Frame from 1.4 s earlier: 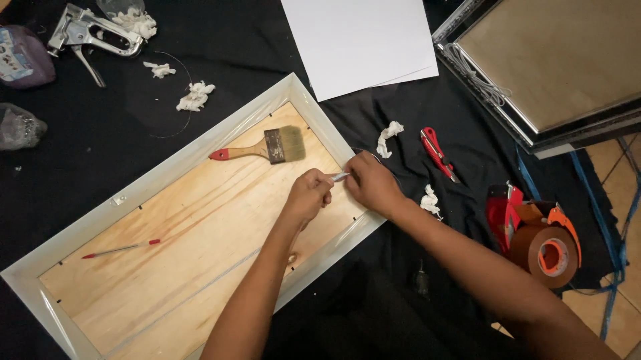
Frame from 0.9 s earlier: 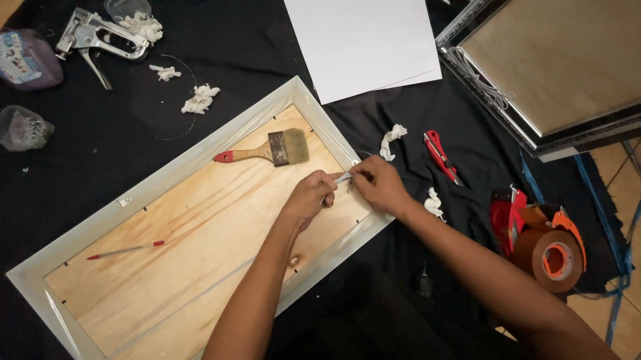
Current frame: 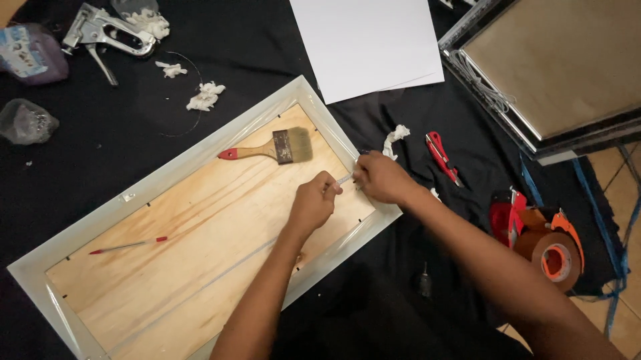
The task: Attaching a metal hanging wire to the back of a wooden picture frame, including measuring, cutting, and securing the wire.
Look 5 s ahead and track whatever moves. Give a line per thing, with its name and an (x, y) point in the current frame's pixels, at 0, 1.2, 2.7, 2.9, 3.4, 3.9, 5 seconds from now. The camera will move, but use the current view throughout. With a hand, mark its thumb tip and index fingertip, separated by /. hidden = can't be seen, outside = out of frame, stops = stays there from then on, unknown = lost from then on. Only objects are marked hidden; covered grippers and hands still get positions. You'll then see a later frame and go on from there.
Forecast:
paintbrush with red-tipped wooden handle: (272, 149) (272, 149) outside outside (43, 358) outside (148, 144)
red and clear pen: (128, 246) (128, 246) (128, 246) (128, 246) (128, 246) (128, 246) (113, 151)
long silver hanging wire: (212, 281) (214, 270) (198, 286) stops
left hand: (336, 185)/(336, 192) (311, 191)/(313, 193) outside outside outside outside outside
right hand: (358, 175)/(360, 175) (360, 176)/(355, 171) (149, 347)/(134, 340) outside (104, 350)/(95, 343) (100, 339)/(96, 337) (145, 158)/(146, 144)

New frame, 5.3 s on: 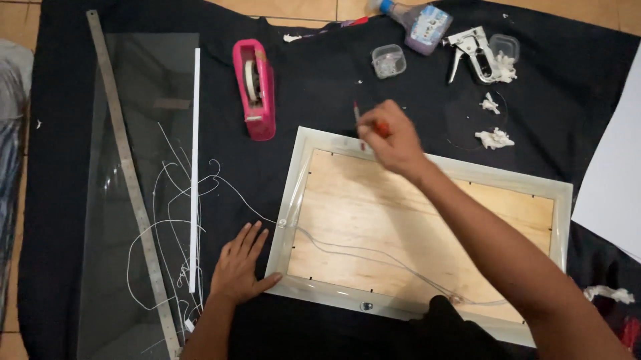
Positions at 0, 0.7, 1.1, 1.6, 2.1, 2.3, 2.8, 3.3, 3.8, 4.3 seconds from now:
paintbrush with red-tipped wooden handle: (379, 128) (347, 177) (422, 191) (497, 210) (617, 191) (509, 225) (405, 159) (343, 236) (334, 240) (427, 243)
red and clear pen: (359, 124) (309, 100) stops
left hand: (283, 275)/(265, 232) (280, 271)/(262, 228) (278, 266)/(261, 225) (271, 262)/(260, 220) (264, 258)/(252, 215) (268, 258)/(257, 215) (259, 259)/(242, 220) (305, 256)/(296, 208) (288, 246)/(272, 202) (298, 232)/(282, 194)
right hand: (364, 132)/(361, 130) (354, 174)/(349, 173) (419, 202)/(414, 202) (512, 221)/(494, 213) (599, 202)/(592, 202) (525, 215)/(520, 218) (409, 172)/(404, 160) (349, 238)/(345, 236) (343, 244)/(340, 238) (423, 243)/(424, 243)

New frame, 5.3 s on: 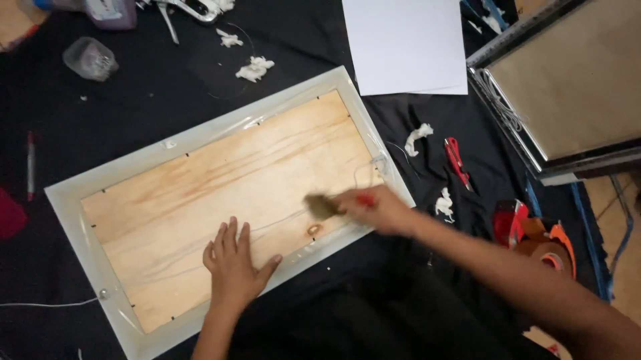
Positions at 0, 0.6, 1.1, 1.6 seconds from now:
paintbrush with red-tipped wooden handle: (339, 204) (336, 100) (448, 81) (428, 146)
left hand: (281, 257)/(244, 227) (289, 260)/(253, 228) (258, 246)/(224, 216) (149, 285)/(104, 294)
right hand: (353, 199)/(344, 189) (334, 109)/(329, 111) (436, 100)/(443, 92) (425, 147)/(443, 131)

